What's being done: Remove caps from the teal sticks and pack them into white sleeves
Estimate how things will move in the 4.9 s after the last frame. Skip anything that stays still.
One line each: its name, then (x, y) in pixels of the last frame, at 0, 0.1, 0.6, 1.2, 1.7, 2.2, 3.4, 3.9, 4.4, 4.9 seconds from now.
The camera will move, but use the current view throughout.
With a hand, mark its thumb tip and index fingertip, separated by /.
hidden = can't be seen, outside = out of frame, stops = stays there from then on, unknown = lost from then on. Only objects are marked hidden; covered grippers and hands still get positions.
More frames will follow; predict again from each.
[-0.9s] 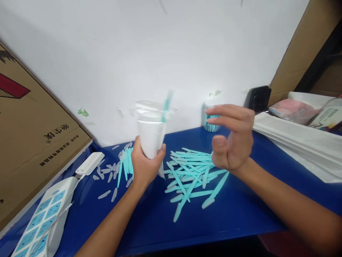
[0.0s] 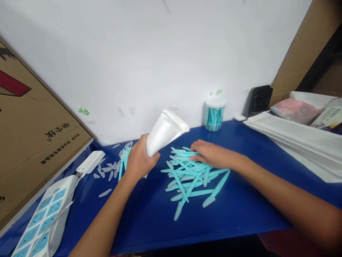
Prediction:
white padded sleeve: (162, 134) (164, 138) (162, 141) (171, 154) (175, 149) (140, 138) (160, 136) stops
bunch of teal sticks: (187, 153) (187, 152) (200, 130) (198, 146) hidden hidden hidden hidden hidden hidden
bunch of teal sticks: hidden hidden hidden hidden hidden (191, 151) (189, 149) (188, 151) (190, 142) (196, 137)
left hand: (155, 150)/(151, 139) (154, 153)/(153, 139) (152, 155)/(153, 140) (168, 162)/(170, 147) (171, 160)/(169, 144) (155, 143)/(143, 138) (155, 152)/(153, 138) stops
right hand: (189, 159)/(195, 157) (189, 157)/(197, 158) (205, 133)/(209, 138) (197, 150)/(193, 146) (199, 140)/(196, 137) (195, 139)/(194, 141) (194, 153)/(197, 155) (193, 152)/(196, 153) (198, 146)/(195, 147) unknown

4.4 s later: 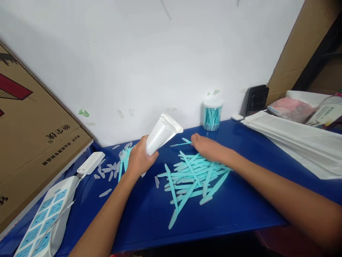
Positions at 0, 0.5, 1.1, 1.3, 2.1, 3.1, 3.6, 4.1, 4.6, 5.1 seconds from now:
white padded sleeve: (159, 136) (159, 135) (159, 135) (160, 136) (160, 136) (160, 137) (156, 137) (170, 141) (176, 150) (169, 137)
bunch of teal sticks: (188, 142) (194, 137) (204, 129) (194, 143) (194, 150) (199, 136) (209, 121) (199, 131) (193, 131) (188, 131)
left hand: (155, 151)/(152, 138) (155, 151)/(152, 138) (154, 151)/(152, 138) (155, 152)/(152, 139) (155, 152)/(153, 139) (155, 152)/(153, 138) (156, 150)/(147, 135) (165, 154)/(163, 140) (170, 159)/(171, 142) (168, 150)/(160, 139)

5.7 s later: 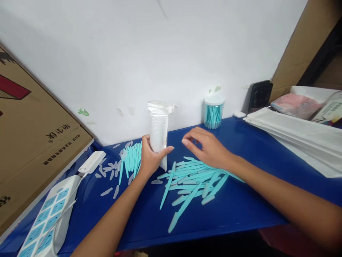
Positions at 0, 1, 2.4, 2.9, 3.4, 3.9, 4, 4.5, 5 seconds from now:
white padded sleeve: (159, 133) (168, 115) stops
white padded sleeve: (294, 128) (293, 124) (146, 143) (150, 135) (148, 142) stops
bunch of teal sticks: hidden hidden (193, 169) (193, 169) (193, 169) (172, 172) (167, 184) (194, 147) (193, 166)
left hand: (171, 146)/(155, 139) (178, 120)/(168, 116) (151, 129)/(156, 127) (175, 147)/(158, 119) (155, 146)/(156, 133) (154, 147)/(155, 134) stops
right hand: (184, 143)/(183, 144) (272, 127)/(280, 127) (178, 127)/(168, 113) (176, 128)/(182, 130) (185, 148)/(186, 144) (172, 183)/(167, 181) (169, 183)/(171, 184) (189, 151)/(192, 149) (190, 155)/(191, 151)

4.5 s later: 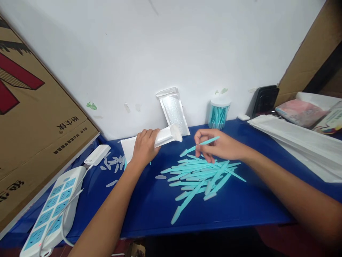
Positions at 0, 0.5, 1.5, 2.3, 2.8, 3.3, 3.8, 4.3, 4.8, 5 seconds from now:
white padded sleeve: (157, 140) (157, 140) (152, 136) (154, 139) (155, 139) (156, 139) (161, 142) stops
bunch of teal sticks: (200, 146) (198, 164) (190, 138) (225, 119) (220, 119) (209, 126) (192, 136) (195, 130) (191, 133) (188, 139)
left hand: (158, 143)/(160, 132) (158, 143)/(160, 133) (153, 140)/(153, 129) (156, 141)/(157, 131) (157, 142)/(158, 133) (157, 142)/(159, 134) (163, 146)/(165, 133) (165, 150)/(168, 135) stops
right hand: (196, 149)/(198, 148) (195, 152)/(195, 150) (193, 143)/(199, 146) (215, 108)/(219, 115) (208, 121)/(216, 129) (200, 127)/(209, 137) (197, 132)/(201, 140) (201, 126)/(205, 134) (196, 132)/(199, 136) (192, 137)/(196, 140)

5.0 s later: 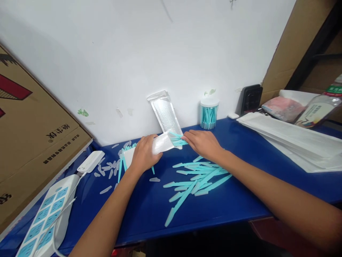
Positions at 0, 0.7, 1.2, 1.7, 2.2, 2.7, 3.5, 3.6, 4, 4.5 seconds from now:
white padded sleeve: (155, 146) (161, 150) (141, 134) (149, 133) (151, 134) (150, 134) (150, 134) (150, 133) (150, 134) (158, 134)
bunch of teal sticks: (180, 140) (188, 144) (152, 119) hidden hidden hidden hidden hidden hidden hidden
bunch of teal sticks: (202, 171) (202, 171) (202, 171) (200, 171) (186, 157) (190, 132) (201, 122) (199, 122) (197, 128) (206, 124)
left hand: (159, 151)/(160, 138) (166, 154)/(167, 142) (152, 136)/(142, 128) (157, 139)/(148, 133) (157, 139)/(149, 134) (156, 138)/(148, 134) (156, 139)/(149, 134) (156, 139)/(149, 134) (156, 139)/(149, 135) (162, 143)/(154, 135)
right hand: (183, 138)/(188, 141) (182, 139)/(183, 140) (201, 122)/(196, 119) (211, 184)/(200, 163) (192, 162)/(191, 160) (191, 139)/(197, 139) (198, 117)/(197, 128) (197, 118)/(196, 129) (190, 126)/(193, 129) (191, 126)/(202, 133)

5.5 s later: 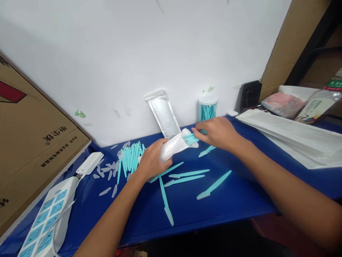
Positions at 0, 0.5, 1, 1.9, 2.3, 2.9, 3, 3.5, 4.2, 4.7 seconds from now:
white padded sleeve: (171, 147) (168, 140) (150, 134) (137, 134) stops
bunch of teal sticks: (192, 138) (182, 132) hidden hidden hidden hidden hidden hidden hidden hidden
small bunch of teal sticks: (188, 176) (188, 176) (188, 176) (178, 171) (173, 158) (178, 150) (179, 150) (182, 140) (183, 150) (173, 169)
left hand: (170, 158)/(170, 142) (168, 148)/(164, 138) (159, 141)/(152, 136) (148, 137)/(142, 134) stops
right hand: (194, 130)/(204, 136) (200, 120)/(189, 122) (213, 155)/(215, 151) (180, 183)/(187, 177) (174, 166)/(178, 162) (179, 154)/(184, 152) (181, 154)/(188, 154) (180, 149)/(174, 150) (181, 154)/(181, 160) (176, 185)/(184, 178)

